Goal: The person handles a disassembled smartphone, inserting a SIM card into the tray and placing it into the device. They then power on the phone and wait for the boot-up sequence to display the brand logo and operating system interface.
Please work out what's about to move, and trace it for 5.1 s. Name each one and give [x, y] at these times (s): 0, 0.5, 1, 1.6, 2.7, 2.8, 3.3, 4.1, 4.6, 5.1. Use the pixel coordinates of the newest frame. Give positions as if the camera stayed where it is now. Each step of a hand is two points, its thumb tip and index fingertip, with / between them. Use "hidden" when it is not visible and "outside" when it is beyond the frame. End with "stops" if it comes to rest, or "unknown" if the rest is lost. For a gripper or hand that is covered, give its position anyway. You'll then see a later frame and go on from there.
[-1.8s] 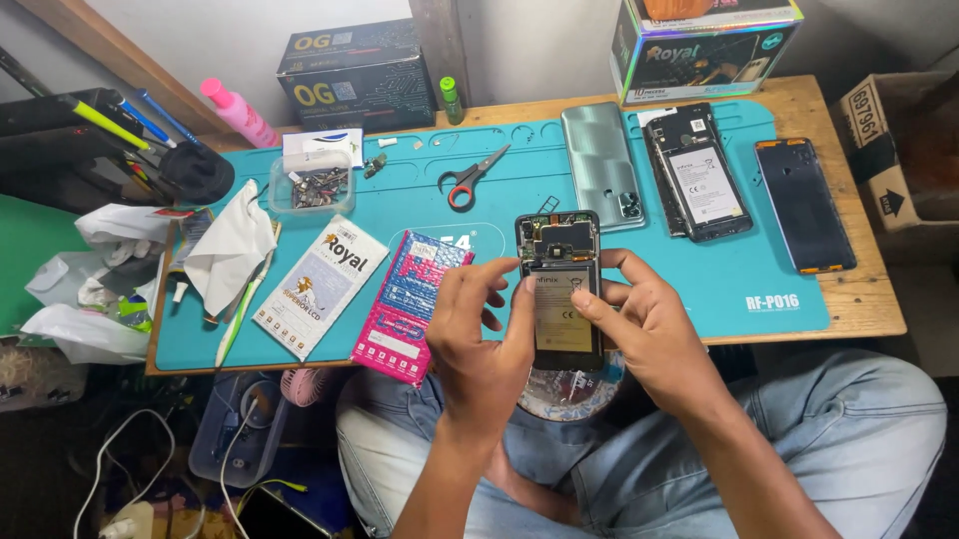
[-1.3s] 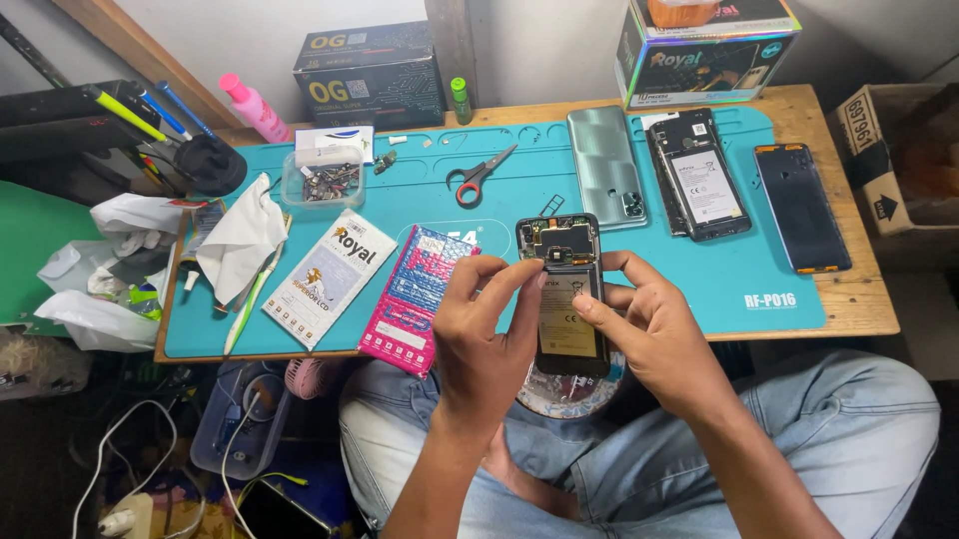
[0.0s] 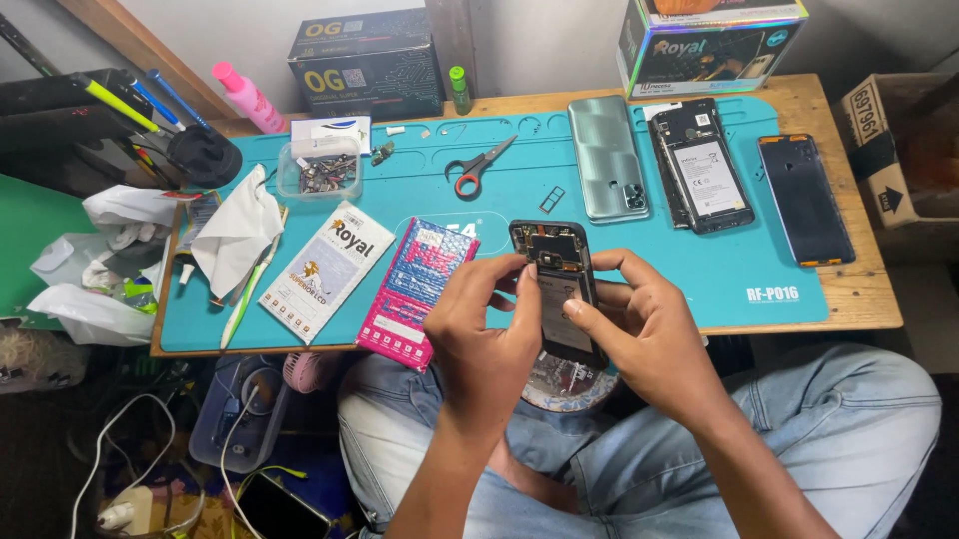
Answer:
black Infinix smartphone with its back cover off: [560, 292] [555, 289] [574, 291] [601, 297] [599, 296] [598, 296] [600, 297] [600, 293] stops
left hand: [523, 267]/[526, 262] [523, 263]/[529, 257] [536, 271]/[513, 239] [576, 292]/[566, 262] [577, 292]/[567, 263] [577, 292]/[566, 263] [580, 293]/[570, 264] stops
right hand: [563, 308]/[565, 272] [562, 309]/[561, 274] [582, 295]/[587, 254] [594, 268]/[606, 252] [590, 268]/[600, 252] [590, 268]/[600, 251] [593, 270]/[603, 254] [602, 262]/[609, 249] [597, 265]/[611, 253] [594, 266]/[610, 251]

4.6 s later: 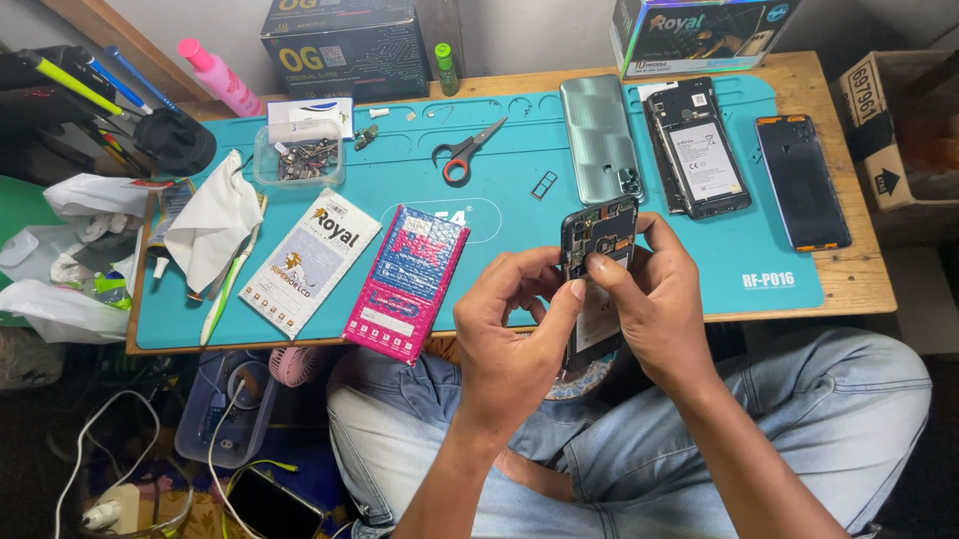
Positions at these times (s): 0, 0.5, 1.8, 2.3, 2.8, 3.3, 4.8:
black Infinix smartphone with its back cover off: [596, 280] [599, 278] [580, 289] [549, 250] [542, 210] [548, 209] [551, 208]
left hand: [575, 281]/[565, 252] [575, 283]/[568, 256] [547, 301]/[576, 240] [561, 280]/[531, 207] [568, 243]/[516, 162] [576, 243]/[525, 162] [578, 247]/[525, 163]
right hand: [591, 252]/[605, 239] [588, 254]/[604, 237] [593, 264]/[582, 242] [595, 256]/[578, 216] [585, 222]/[581, 188] [572, 232]/[580, 189] [571, 232]/[578, 192]

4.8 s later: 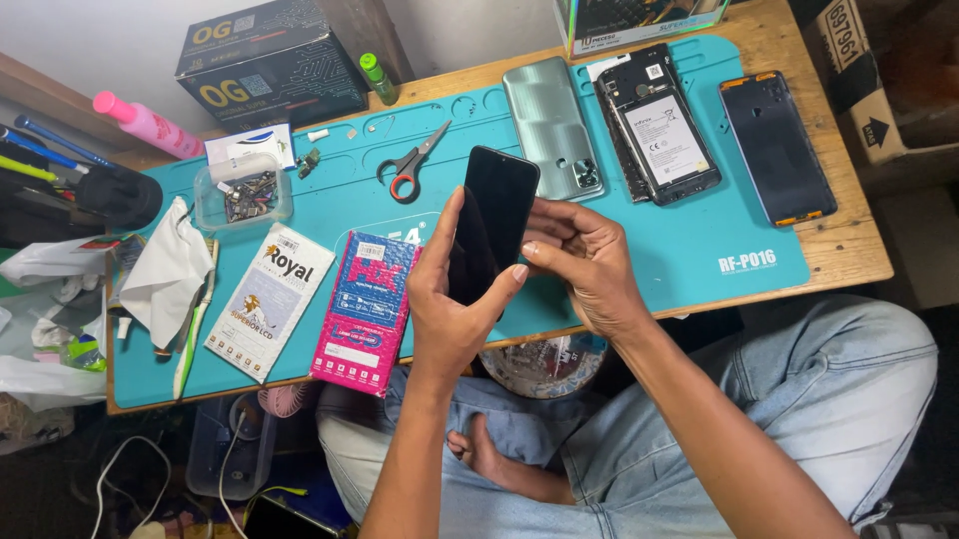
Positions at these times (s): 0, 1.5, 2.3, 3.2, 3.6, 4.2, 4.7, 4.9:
black Infinix smartphone with its back cover off: [491, 228] [489, 233] [490, 234] [489, 235] [488, 235] [490, 243] [487, 233] [445, 251]
left hand: [522, 268]/[453, 186] [518, 271]/[448, 187] [519, 272]/[447, 189] [518, 272]/[446, 189] [511, 270]/[445, 193] [445, 258]/[473, 243] [520, 285]/[446, 201] [412, 299]/[479, 239]
right hand: [519, 249]/[523, 203] [519, 250]/[524, 207] [520, 252]/[524, 208] [518, 251]/[523, 208] [525, 244]/[526, 198] [539, 241]/[529, 200] [540, 238]/[524, 203] [555, 226]/[527, 199]

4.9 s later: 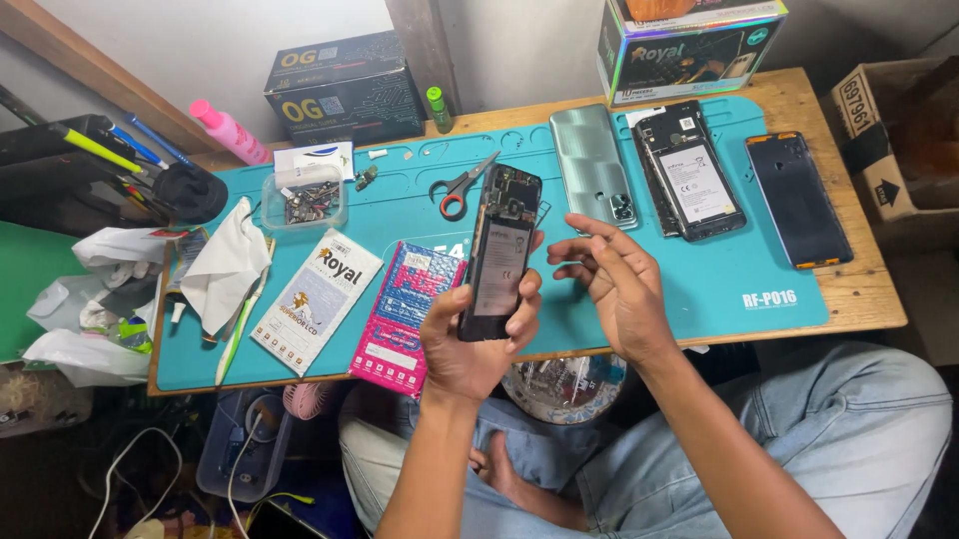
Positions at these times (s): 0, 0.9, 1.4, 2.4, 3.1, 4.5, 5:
black Infinix smartphone with its back cover off: [501, 253] [512, 280] [512, 286] [513, 294] [518, 294] [535, 245] [534, 261]
left hand: [469, 292]/[529, 246] [446, 317]/[522, 308] [447, 329]/[527, 306] [449, 352]/[539, 302] [461, 350]/[554, 276] [562, 282]/[492, 217] [511, 288]/[501, 247]
right hand: [596, 242]/[570, 218] [585, 248]/[565, 245] [584, 249]/[564, 244] [583, 250]/[566, 244] [586, 251]/[567, 244] [592, 256]/[573, 231] [579, 259]/[566, 236]

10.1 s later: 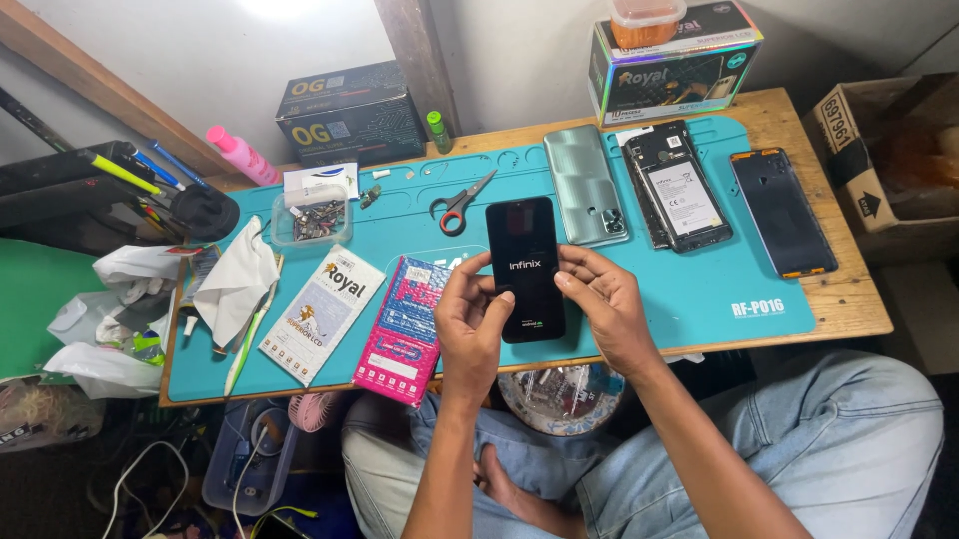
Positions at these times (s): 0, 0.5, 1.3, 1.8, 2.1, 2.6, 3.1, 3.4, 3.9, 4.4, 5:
right hand: [552, 274]/[549, 245] [553, 274]/[550, 245] [555, 274]/[552, 245] [552, 274]/[549, 244] [566, 270]/[557, 247] stops

